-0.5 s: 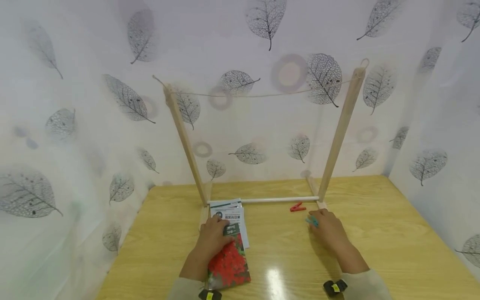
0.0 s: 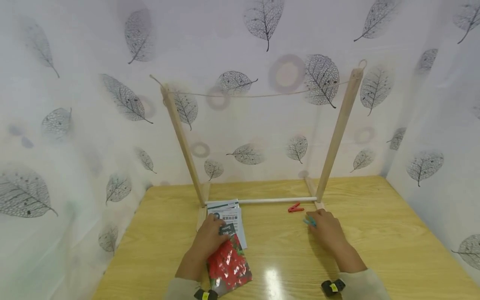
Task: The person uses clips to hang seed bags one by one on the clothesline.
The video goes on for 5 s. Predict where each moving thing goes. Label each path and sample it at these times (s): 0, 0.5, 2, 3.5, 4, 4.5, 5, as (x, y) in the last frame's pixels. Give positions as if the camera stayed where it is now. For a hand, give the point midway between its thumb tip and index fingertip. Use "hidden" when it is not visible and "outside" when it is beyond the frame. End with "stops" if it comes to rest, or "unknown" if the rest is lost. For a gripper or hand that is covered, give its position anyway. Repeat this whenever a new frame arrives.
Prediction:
red flower seed packet: (227, 258) (228, 257) (235, 250) (245, 227) (244, 219) (244, 208) (242, 205)
light blue clothespin: (310, 222) (310, 223) (309, 218) (305, 216) (304, 218) stops
left hand: (226, 231) (226, 230) (226, 223) (227, 218) (225, 217) (224, 216) (222, 214)
right hand: (308, 220) (308, 223) (306, 215) (299, 214) (298, 212) stops

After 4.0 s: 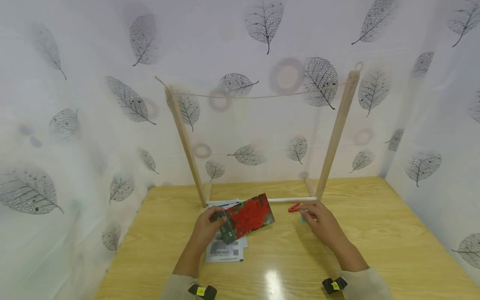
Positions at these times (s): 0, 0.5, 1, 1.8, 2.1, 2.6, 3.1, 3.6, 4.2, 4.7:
red flower seed packet: (245, 218) (245, 207) (243, 204) (239, 199) (235, 197) (232, 195) (226, 192) (223, 190) (223, 189) (217, 186)
light blue clothespin: (304, 217) (302, 217) (301, 215) (299, 208) (299, 205) (299, 200) (297, 195) (294, 191) (290, 186) (287, 177)
left hand: (226, 216) (225, 215) (223, 213) (218, 209) (216, 209) (214, 208) (212, 206) (210, 205) (209, 202) (204, 199)
right hand: (299, 212) (299, 210) (296, 209) (295, 202) (296, 199) (296, 195) (294, 191) (290, 188) (287, 182) (283, 175)

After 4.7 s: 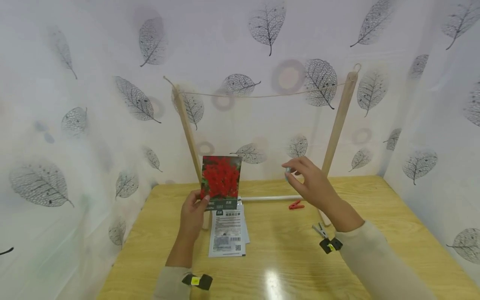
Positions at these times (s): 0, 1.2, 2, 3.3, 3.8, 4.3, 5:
red flower seed packet: (221, 182) (218, 178) (215, 171) (213, 164) (214, 161) (216, 159) (221, 158)
light blue clothespin: (288, 173) (282, 158) (273, 151) (257, 135) (254, 131) (247, 122) (244, 107)
left hand: (208, 195) (205, 191) (202, 184) (201, 178) (202, 176) (203, 174) (207, 174)
right hand: (285, 171) (279, 156) (271, 149) (255, 134) (251, 129) (246, 120) (243, 105)

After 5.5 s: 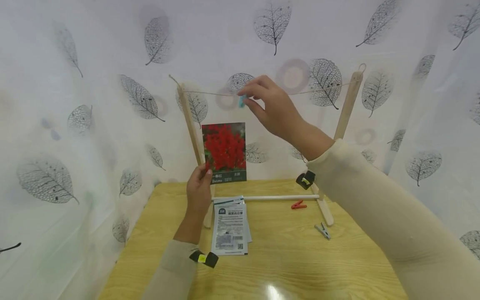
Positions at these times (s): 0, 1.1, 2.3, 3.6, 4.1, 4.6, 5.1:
red flower seed packet: (225, 152) (217, 140) (213, 133) (214, 129) (214, 130) stops
light blue clothespin: (241, 101) (225, 88) (217, 86) (212, 93) stops
left hand: (211, 168) (204, 156) (200, 148) stops
right hand: (241, 98) (225, 80) (216, 75) (210, 83) (209, 84) stops

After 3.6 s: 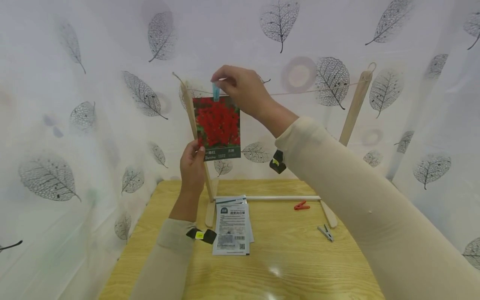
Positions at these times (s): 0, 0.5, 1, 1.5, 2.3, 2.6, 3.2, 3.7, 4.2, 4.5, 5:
left hand: (204, 144) (203, 144) (203, 147) (204, 147) (199, 150) (197, 151) (201, 154) (205, 156) (206, 159) (209, 160) (210, 161)
right hand: (214, 81) (213, 83) (215, 83) (215, 86) (224, 81) (228, 83) (237, 91) (246, 98) (251, 105) (253, 112) (262, 120)

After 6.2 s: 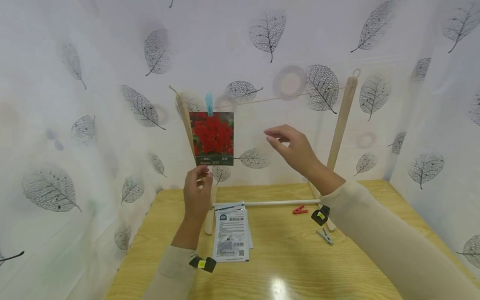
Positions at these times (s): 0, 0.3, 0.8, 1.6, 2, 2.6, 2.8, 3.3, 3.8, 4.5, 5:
left hand: (208, 171) (209, 172) (210, 175) (213, 179) (214, 181) (215, 186) (215, 187) (216, 190) (218, 192) (220, 196) (222, 199)
right hand: (266, 136) (268, 138) (271, 143) (280, 152) (283, 156) (287, 163) (288, 165) (290, 172) (292, 178) (296, 186) (299, 193)

